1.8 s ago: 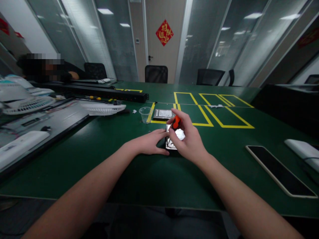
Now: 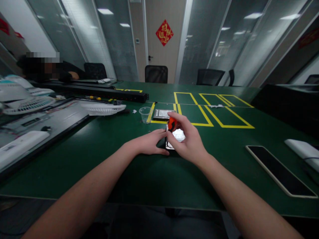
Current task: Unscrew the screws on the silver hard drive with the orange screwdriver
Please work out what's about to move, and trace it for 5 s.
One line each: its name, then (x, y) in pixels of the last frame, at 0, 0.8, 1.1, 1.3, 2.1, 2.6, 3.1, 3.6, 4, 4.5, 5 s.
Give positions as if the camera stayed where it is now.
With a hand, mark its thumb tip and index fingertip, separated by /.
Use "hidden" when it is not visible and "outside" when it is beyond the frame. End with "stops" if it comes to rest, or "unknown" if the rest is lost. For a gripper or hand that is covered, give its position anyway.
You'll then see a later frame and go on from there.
right hand: (169, 133)/(164, 114) (168, 131)/(163, 112) (169, 133)/(165, 111) (170, 132)/(166, 110) (169, 130)/(161, 118) (171, 129)/(160, 119) (171, 129)/(159, 119) (171, 129)/(160, 120) (171, 129)/(159, 121) stops

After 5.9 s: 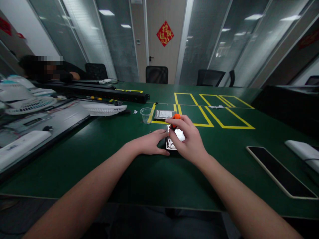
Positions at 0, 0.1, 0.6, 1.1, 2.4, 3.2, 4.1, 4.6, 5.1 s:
right hand: (171, 129)/(162, 123) (170, 129)/(162, 124) (171, 130)/(162, 122) (172, 129)/(161, 121) (171, 130)/(162, 123) (171, 129)/(163, 122) (171, 131)/(167, 112) stops

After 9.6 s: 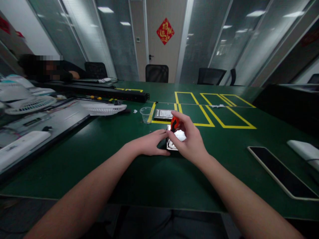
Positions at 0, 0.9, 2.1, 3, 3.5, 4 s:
right hand: (170, 131)/(167, 113) (170, 132)/(168, 111) (169, 133)/(165, 111) (170, 131)/(167, 113) (169, 133)/(165, 113) (165, 133)/(160, 115)

